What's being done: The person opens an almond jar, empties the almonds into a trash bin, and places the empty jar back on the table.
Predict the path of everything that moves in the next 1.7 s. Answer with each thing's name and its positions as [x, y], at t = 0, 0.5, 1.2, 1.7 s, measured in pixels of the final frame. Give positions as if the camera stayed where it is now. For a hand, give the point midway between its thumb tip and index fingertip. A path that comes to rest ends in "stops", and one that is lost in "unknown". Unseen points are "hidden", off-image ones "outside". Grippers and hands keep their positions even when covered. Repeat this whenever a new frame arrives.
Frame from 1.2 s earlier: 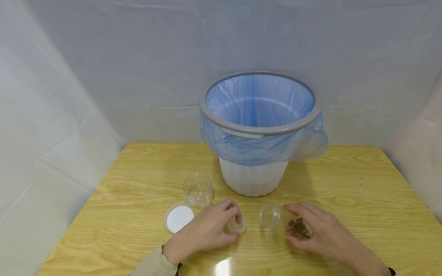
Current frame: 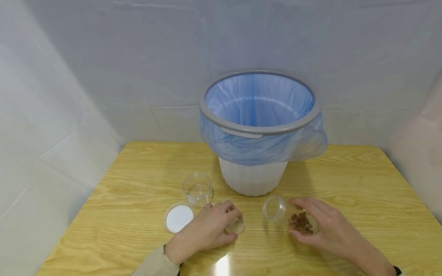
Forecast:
clear jar of almonds: [290, 218] [291, 216] [299, 212] [307, 206]
left hand: [233, 224] [229, 216] [215, 186] [210, 170]
right hand: [280, 214] [283, 211] [291, 205] [299, 200]

